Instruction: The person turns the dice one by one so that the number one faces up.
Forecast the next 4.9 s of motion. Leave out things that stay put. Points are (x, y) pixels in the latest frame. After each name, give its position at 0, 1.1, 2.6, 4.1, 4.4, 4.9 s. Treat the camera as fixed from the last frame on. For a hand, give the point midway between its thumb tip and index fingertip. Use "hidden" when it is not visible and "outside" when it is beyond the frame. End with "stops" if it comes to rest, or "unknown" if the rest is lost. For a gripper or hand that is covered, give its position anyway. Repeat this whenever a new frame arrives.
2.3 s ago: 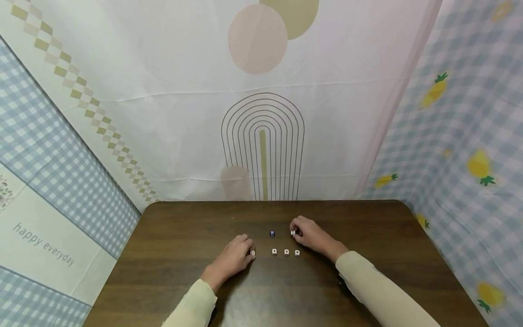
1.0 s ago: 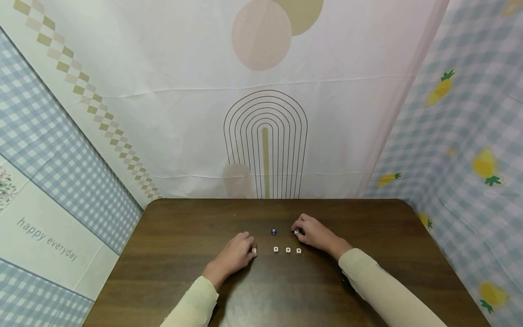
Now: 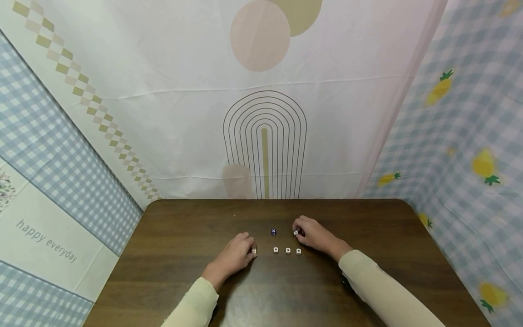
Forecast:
small white die: (296, 233) (297, 233) (297, 233) (306, 238) (309, 245) (312, 252)
right hand: (297, 233) (298, 233) (298, 234) (305, 239) (309, 246) (312, 253)

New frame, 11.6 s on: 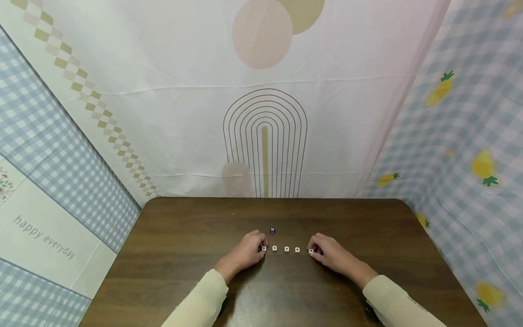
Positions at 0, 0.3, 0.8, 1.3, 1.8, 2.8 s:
left hand: (267, 249) (268, 248) (271, 231) (276, 230) stops

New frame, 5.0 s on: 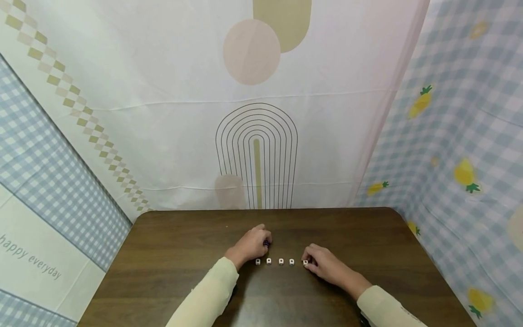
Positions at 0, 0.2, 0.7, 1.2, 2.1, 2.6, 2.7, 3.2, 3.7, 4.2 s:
small dark blue die: (266, 243) (267, 243) (265, 243) (263, 243) (262, 242) (261, 243) (259, 242) (246, 252) (245, 260) (245, 261)
left hand: (269, 245) (270, 245) (269, 244) (267, 244) (265, 245) (265, 245) (264, 244) (250, 253) (248, 261) (249, 262)

